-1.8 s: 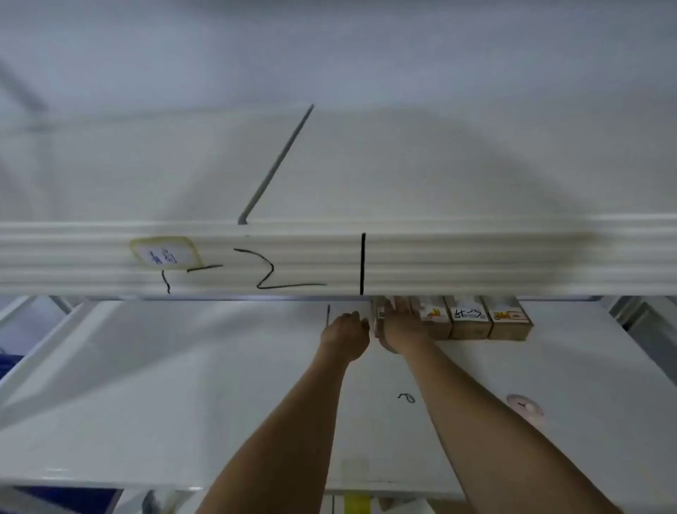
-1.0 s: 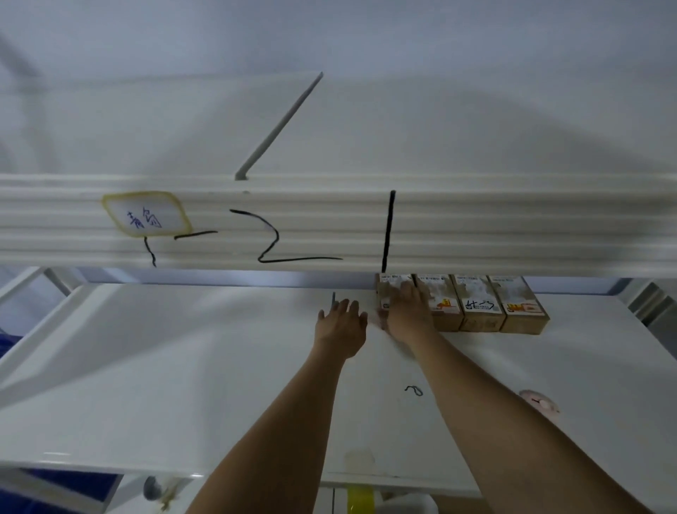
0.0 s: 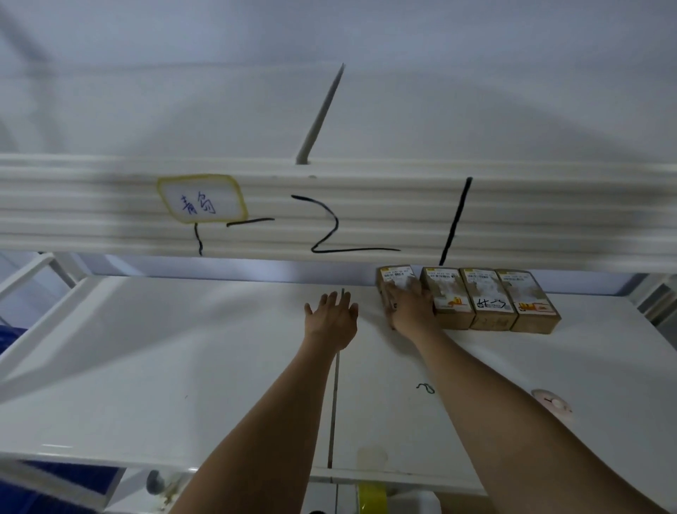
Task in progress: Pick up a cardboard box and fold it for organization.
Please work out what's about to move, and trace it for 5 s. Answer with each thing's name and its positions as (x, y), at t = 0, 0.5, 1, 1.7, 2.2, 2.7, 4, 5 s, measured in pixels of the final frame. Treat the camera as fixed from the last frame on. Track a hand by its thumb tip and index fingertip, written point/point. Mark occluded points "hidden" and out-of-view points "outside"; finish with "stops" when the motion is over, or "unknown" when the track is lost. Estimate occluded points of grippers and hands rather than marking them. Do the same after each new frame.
small brown cardboard box: (399, 291) (394, 322) (429, 346) (395, 368) (407, 372) (404, 373) (429, 385) (423, 374)
left hand: (352, 304)/(345, 290) (350, 309)/(345, 297) (380, 316)/(372, 313) (388, 355)/(361, 333) (426, 388)/(388, 349) (390, 336)/(386, 345) (423, 347)/(405, 355) (431, 371)/(415, 377)
right hand: (388, 308)/(389, 282) (407, 303)/(403, 293) (473, 350)/(442, 336) (423, 344)/(401, 351) (416, 336)/(412, 354) (430, 333)/(412, 352) (446, 333)/(438, 361) (451, 332)/(423, 355)

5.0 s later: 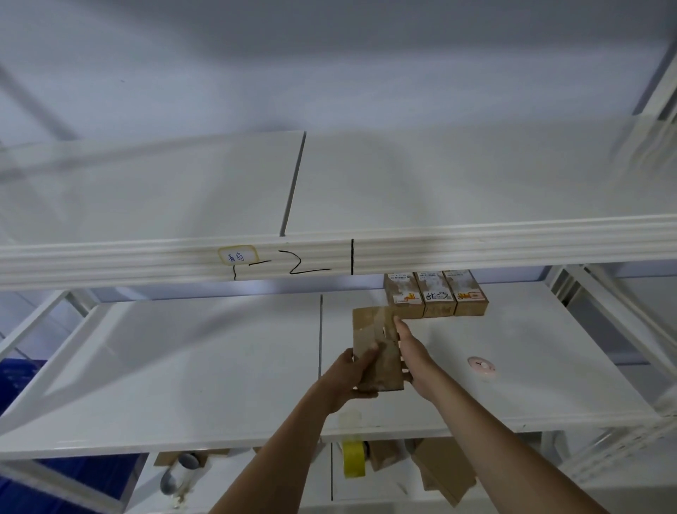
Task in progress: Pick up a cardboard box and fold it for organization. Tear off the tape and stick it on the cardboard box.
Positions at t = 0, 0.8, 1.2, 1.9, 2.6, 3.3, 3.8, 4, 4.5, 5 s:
small brown cardboard box: (378, 349) (370, 349) (382, 362) (398, 371) stops
small pink box cutter: (481, 365) (481, 365) (481, 365) (481, 365) (472, 360) (463, 355) (422, 341) (398, 347) (385, 363) (384, 404)
yellow tape roll: (353, 459) (353, 459) (353, 459) (353, 459) (353, 459) (353, 459) (353, 459) (353, 459) (357, 461) (360, 475)
left hand: (381, 345)/(374, 353) (376, 347)/(371, 350) (369, 358)/(369, 358) (379, 383)/(381, 382) (370, 362)/(371, 362) (337, 378)/(343, 381) (318, 435)/(327, 442) (338, 449)/(339, 451) (354, 460)/(353, 455) (348, 461)/(349, 452)
right hand: (395, 317)/(378, 336) (378, 347)/(378, 357) (386, 357)/(385, 367) (411, 368)/(411, 376) (465, 360)/(468, 348) (460, 359)/(463, 366) (417, 340)/(417, 346) (390, 344)/(394, 350) (379, 357)/(384, 368) (379, 393)/(376, 401)

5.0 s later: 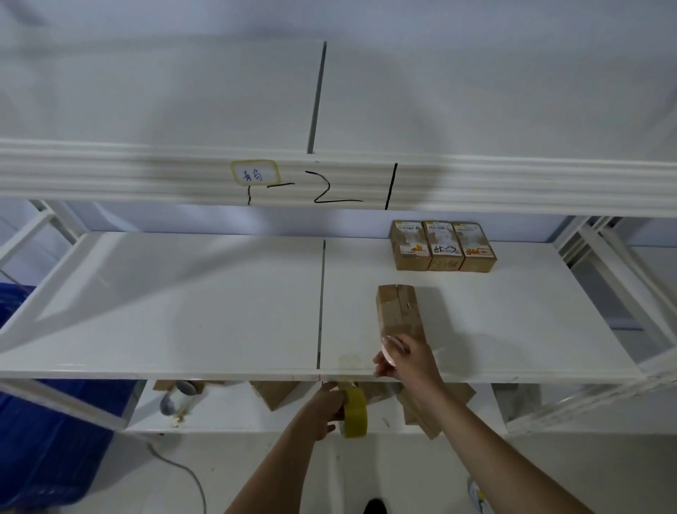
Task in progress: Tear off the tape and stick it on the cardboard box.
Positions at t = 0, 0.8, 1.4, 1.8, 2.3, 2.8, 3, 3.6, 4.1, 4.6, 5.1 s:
small pink box cutter: (389, 350) (381, 359) (377, 376) (367, 384) (368, 386) (365, 388) (363, 392) (365, 405) (358, 412) (352, 425) (341, 442)
yellow tape roll: (354, 411) (358, 437) (351, 444) (357, 445) (350, 458) (349, 462) (350, 464) (345, 485) (342, 489) stops
left hand: (345, 398)/(346, 390) (364, 413)/(355, 418) (357, 415)/(357, 417) (359, 415)/(361, 421) (355, 429)/(355, 430) (355, 446)/(353, 441) (356, 446)/(355, 447) (354, 461)/(353, 458) (352, 464)/(353, 466) (346, 464)/(346, 461) (350, 462)/(351, 464)
right hand: (384, 339)/(379, 347) (376, 348)/(374, 372) (370, 366)/(373, 388) (360, 376)/(362, 395) (360, 377)/(361, 395) (359, 379)/(360, 395) (358, 384)/(358, 401) (356, 397)/(358, 410) (356, 407)/(353, 410) (346, 421)/(348, 420) (337, 437)/(342, 450)

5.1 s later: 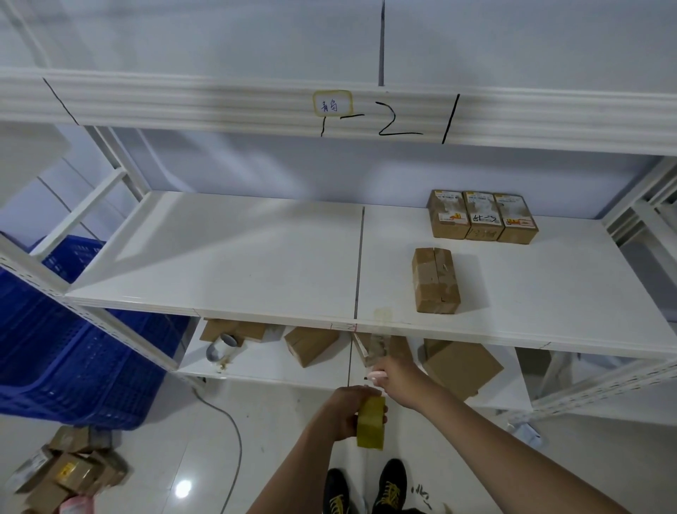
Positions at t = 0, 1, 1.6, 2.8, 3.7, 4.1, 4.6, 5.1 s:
small pink box cutter: (377, 376) (385, 381) (412, 366) (491, 305) (480, 306) stops
yellow tape roll: (370, 422) (374, 424) (367, 428) (383, 356) (398, 319) (365, 324) (322, 338) (316, 355)
left hand: (383, 396)/(383, 401) (385, 399)/(384, 403) (380, 394)/(378, 402) (393, 329)/(393, 331) (409, 292)/(408, 293) (367, 300)/(377, 300) (319, 320)/(324, 310) (316, 333)/(304, 326)
right hand: (371, 376)/(376, 387) (382, 382)/(387, 388) (406, 370)/(413, 369) (485, 305)/(491, 308) (468, 275)/(476, 274) (372, 291)/(369, 290) (324, 301)/(322, 304) (328, 312)/(324, 317)

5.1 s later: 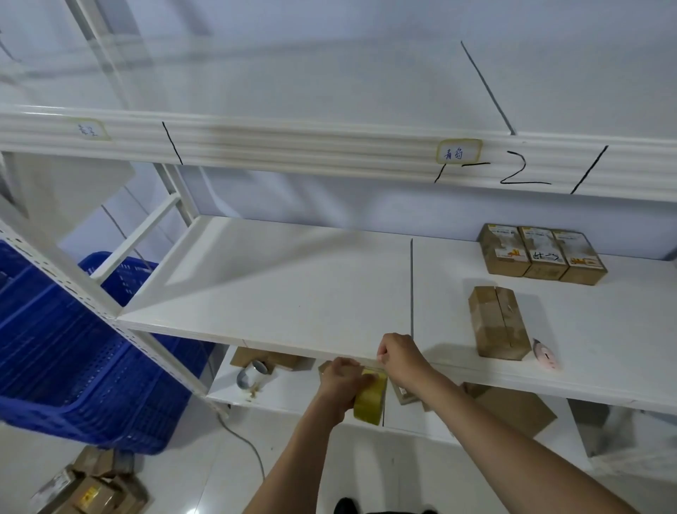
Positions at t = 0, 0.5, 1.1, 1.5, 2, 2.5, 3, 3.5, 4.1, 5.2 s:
yellow tape roll: (370, 397) (371, 395) (363, 391) (363, 388) stops
strip of clear tape: hidden hidden hidden hidden hidden (444, 375) (448, 375) (441, 375) (483, 345) (518, 313)
left hand: (376, 376)/(360, 366) (372, 365)/(355, 375) (366, 363)/(354, 368) (362, 362)/(354, 372) (395, 351)/(394, 371) (442, 389)/(438, 390) (429, 373)/(439, 385) (430, 358)/(430, 378) (464, 335)/(468, 335) (474, 300)/(474, 300)
right hand: (387, 353)/(382, 358) (384, 349)/(379, 351) (381, 343)/(372, 343) (413, 324)/(407, 315) (467, 398)/(467, 395) (450, 397)/(443, 394) (454, 390)/(458, 383) (452, 373)/(460, 366) (500, 362)/(495, 353) (557, 316)/(551, 314)

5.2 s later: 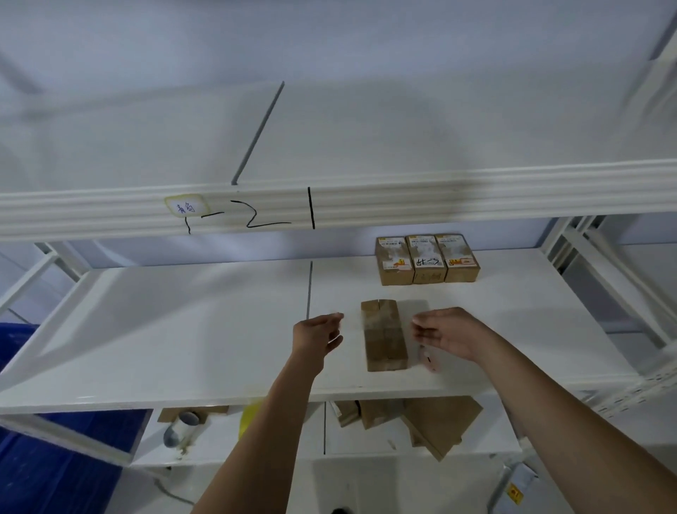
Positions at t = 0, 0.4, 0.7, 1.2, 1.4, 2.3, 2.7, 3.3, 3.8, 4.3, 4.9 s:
left hand: (341, 321)/(343, 320) (344, 323)/(343, 327) (345, 326)/(344, 331) (346, 325)/(346, 330) (345, 325)/(345, 331) (346, 326)/(346, 333) (345, 326)/(344, 333) (346, 329)/(345, 335) (348, 332)/(346, 340) (350, 335)/(347, 345) (352, 339)/(356, 345)
right hand: (413, 323)/(411, 321) (416, 321)/(415, 319) (416, 320)/(416, 319) (414, 322)/(415, 321) (415, 325)/(416, 324) (413, 324)/(416, 325) (412, 325)/(414, 326) (413, 327)/(414, 329) (412, 330)/(415, 334) (413, 333)/(416, 335) (412, 334)/(411, 332)

